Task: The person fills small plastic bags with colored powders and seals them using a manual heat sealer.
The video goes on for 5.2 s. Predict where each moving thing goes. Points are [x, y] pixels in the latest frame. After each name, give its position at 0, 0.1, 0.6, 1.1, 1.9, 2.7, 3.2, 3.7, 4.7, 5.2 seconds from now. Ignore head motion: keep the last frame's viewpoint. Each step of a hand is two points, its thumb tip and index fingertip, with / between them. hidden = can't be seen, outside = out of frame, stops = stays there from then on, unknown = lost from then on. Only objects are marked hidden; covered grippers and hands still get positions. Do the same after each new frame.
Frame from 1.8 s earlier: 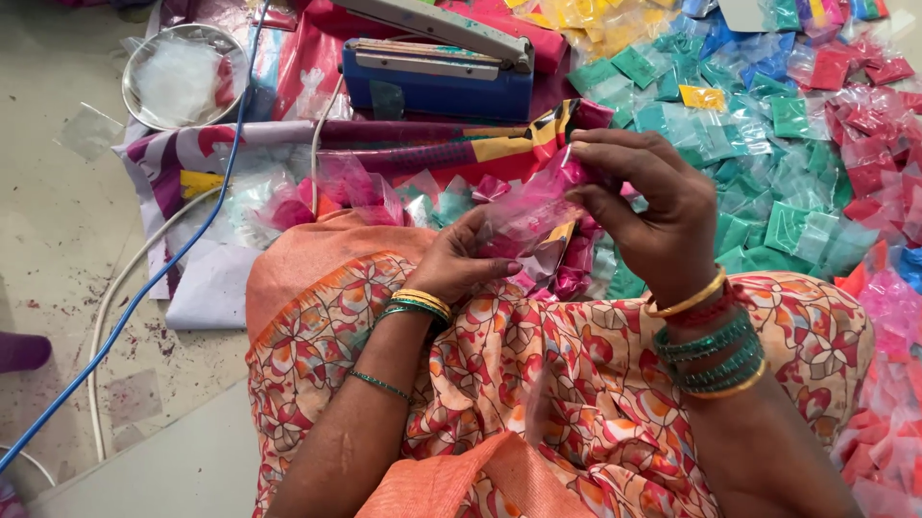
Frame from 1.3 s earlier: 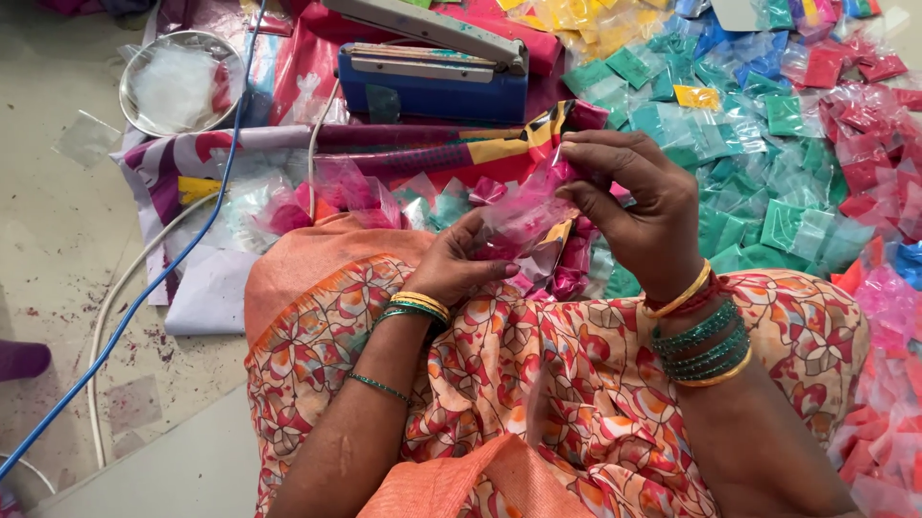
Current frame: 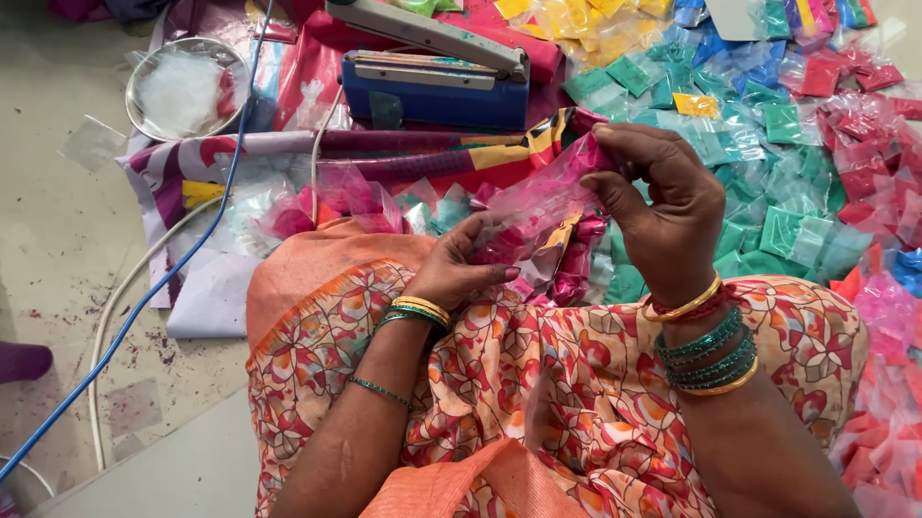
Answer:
small clear pouch of magenta powder: [497, 245] [498, 245] [478, 224] [465, 214] [441, 212] [501, 245] [499, 259] [490, 234] [484, 234] [497, 207]
larger pink-stained powder bag: [559, 184] [566, 180] [554, 181] [566, 170] [500, 215] hidden hidden hidden hidden hidden
left hand: [511, 272]/[509, 217] [513, 271]/[511, 215] [463, 243]/[475, 192] [433, 207]/[465, 181] [423, 201]/[434, 199] [501, 246]/[509, 234] [503, 258]/[512, 255] [474, 225]/[486, 225] [477, 225]/[475, 224] [478, 189]/[476, 192]
right hand: [588, 180]/[604, 137] [598, 172]/[615, 131] [592, 180]/[580, 177] [601, 184]/[590, 178] [520, 224]/[523, 216] [523, 222]/[520, 221] [506, 249]/[501, 241] [517, 225]/[513, 202] [505, 231]/[501, 229] [510, 220]/[503, 213]

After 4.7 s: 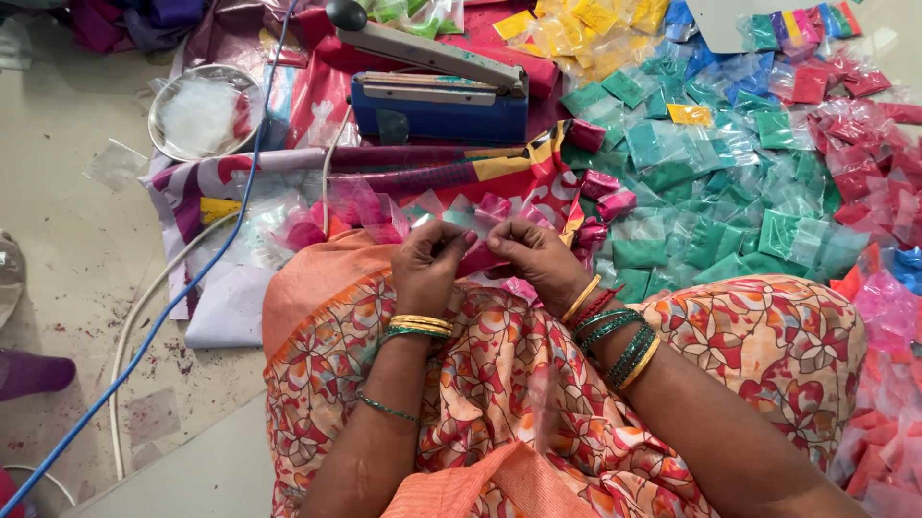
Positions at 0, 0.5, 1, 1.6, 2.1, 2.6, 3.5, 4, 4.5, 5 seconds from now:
small clear pouch of magenta powder: [477, 245] [489, 218] [451, 161] [438, 141] [454, 134] [465, 133] [462, 136] [468, 141] [469, 135] [464, 165]
blue heat sealer with grey lever: [439, 95] [439, 95] [444, 93] [447, 119] [450, 127] [458, 130] [457, 135] [439, 97] stops
left hand: [469, 236]/[467, 235] [470, 202]/[468, 204] [377, 47]/[358, 28] [400, 17]/[372, 23] [409, 24]/[371, 28] [402, 50]/[367, 36] [405, 52]/[369, 13] [404, 227]/[386, 205] [444, 206]/[448, 203] [428, 190]/[417, 179]
right hand: [497, 241]/[493, 239] [501, 230]/[494, 224] [460, 172]/[460, 167] [443, 146]/[446, 143] [458, 139]/[464, 141] [466, 135]/[473, 137] [463, 154]/[463, 159] [482, 142]/[467, 151] [482, 128]/[473, 140] [480, 171]/[468, 173]

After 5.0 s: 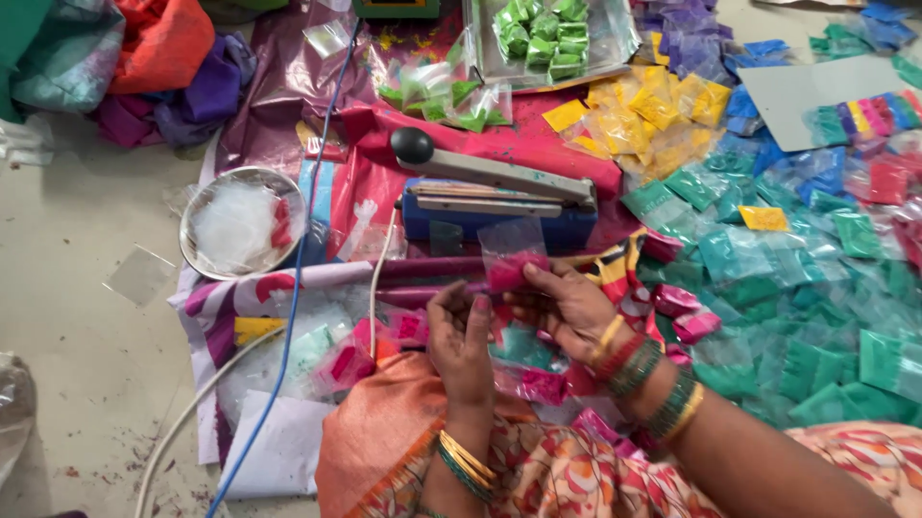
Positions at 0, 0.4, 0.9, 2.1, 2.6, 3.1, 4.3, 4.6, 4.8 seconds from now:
small clear pouch of magenta powder: [513, 259] [569, 342] [564, 351] [565, 346] [566, 347] [583, 340] [652, 347] outside outside
left hand: [481, 301]/[466, 284] [548, 337]/[550, 332] [554, 351]/[558, 345] [537, 333]/[540, 330] [549, 335]/[549, 333] [515, 317]/[526, 326] [537, 331]/[544, 321] [527, 325]/[543, 315] [526, 324]/[541, 317]
right hand: [531, 267]/[517, 267] [583, 351]/[572, 339] [577, 345]/[573, 339] [602, 325]/[594, 323] [598, 321]/[592, 320] [613, 336]/[602, 324] [656, 342]/[640, 320] outside outside

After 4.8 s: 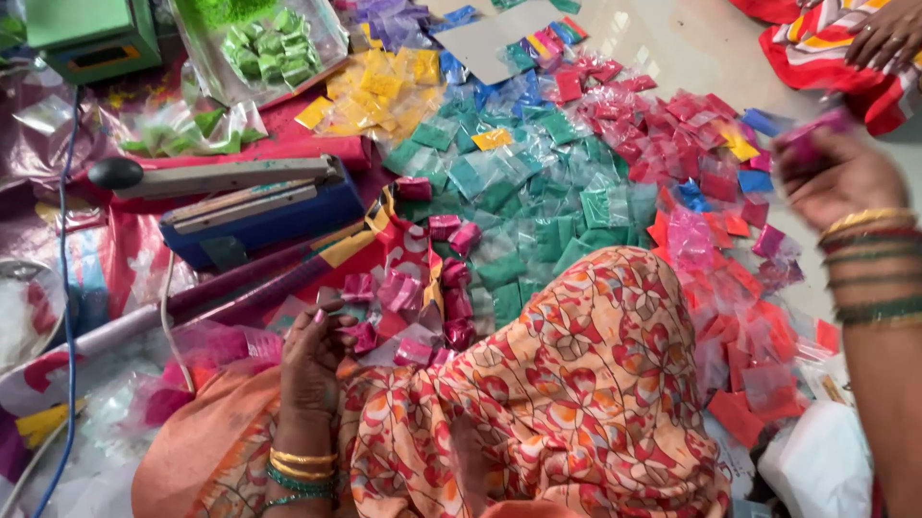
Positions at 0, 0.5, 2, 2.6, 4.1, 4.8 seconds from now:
larger pink-stained powder bag: [399, 292] [399, 292] [399, 292] [361, 288] [358, 305] [358, 305]
left hand: [317, 316]/[332, 305] [280, 318]/[285, 314] [292, 310]/[290, 308] [298, 315]/[296, 308] [403, 397]/[408, 376] [17, 363]/[3, 364]
right hand: [824, 127]/[809, 129] [580, 179]/[593, 154] [365, 307]/[362, 296] [367, 308]/[358, 260] [383, 289]/[379, 277] [384, 290]/[374, 279]

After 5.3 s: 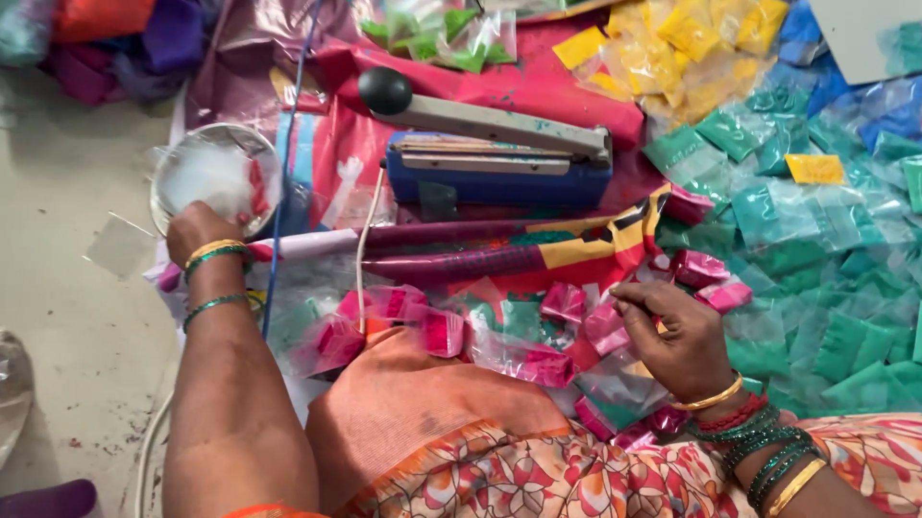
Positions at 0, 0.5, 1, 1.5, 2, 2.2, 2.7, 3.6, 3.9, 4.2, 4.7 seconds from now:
larger pink-stained powder bag: [605, 327] [605, 327] [605, 327] [605, 327] [605, 327] [605, 327] [605, 327] [605, 327] [605, 327] [605, 327] [618, 300]
small clear plastic pouch: hidden [188, 173] [591, 313] [601, 304] [603, 414] [610, 420] [586, 386] [605, 395] [580, 361] [498, 339] [517, 339]
left hand: [244, 218]/[210, 221] [230, 191]/[191, 196] [570, 298]/[557, 300] [589, 333]/[587, 325] [592, 386]/[599, 380] [600, 415]/[602, 403] [581, 390]/[578, 370] [616, 393]/[614, 356] [596, 371]/[590, 335] [527, 335]/[509, 307] [544, 342]/[526, 310]
right hand: [626, 307]/[617, 290] [626, 310]/[617, 294] [642, 353]/[617, 316] [643, 330]/[632, 324] [626, 440]/[611, 430] [636, 445]/[624, 433] [621, 441]/[611, 406] [655, 430]/[639, 413] [687, 382]/[663, 380] [681, 345]/[664, 331] [561, 341]/[561, 313]

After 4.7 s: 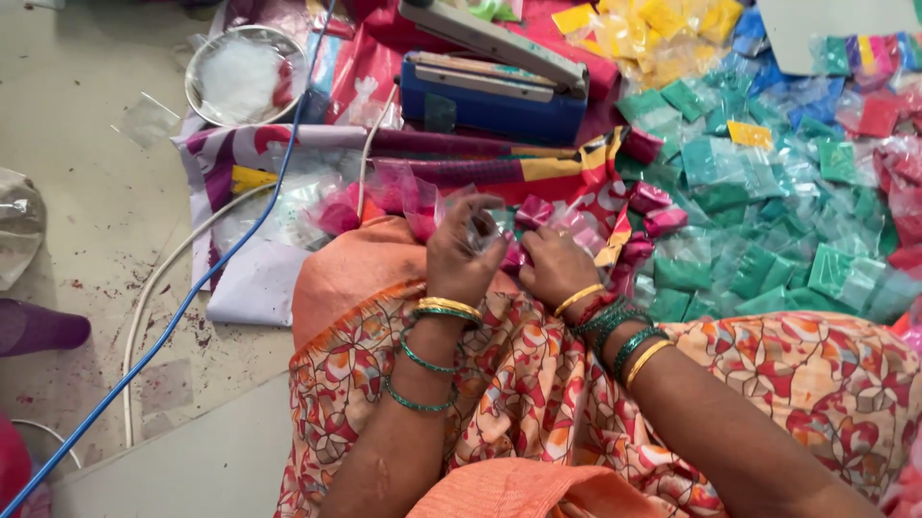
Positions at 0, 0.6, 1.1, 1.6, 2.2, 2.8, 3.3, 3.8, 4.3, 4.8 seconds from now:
larger pink-stained powder bag: [576, 230] [599, 211] [563, 261] [609, 219] [603, 221] [592, 228] [603, 226] [598, 215] [583, 222] [580, 214]
small clear plastic pouch: [487, 229] [525, 238] [527, 241] [530, 244] stops
left hand: [509, 235]/[497, 203] [551, 255]/[539, 219] [557, 278]/[559, 247] [554, 264]/[542, 223] [552, 266]/[535, 219] [565, 277]/[539, 218] [564, 280]/[547, 224] [558, 278]/[551, 225] [563, 279]/[558, 223] [561, 279]/[557, 217]
right hand: [525, 268]/[529, 246] [633, 218]/[616, 181] [592, 250]/[572, 243] [648, 226]/[642, 208] [637, 231]/[623, 201] [629, 242]/[610, 214] [618, 249]/[621, 191] [614, 234]/[634, 173] [614, 234]/[614, 187] [615, 224]/[615, 175]

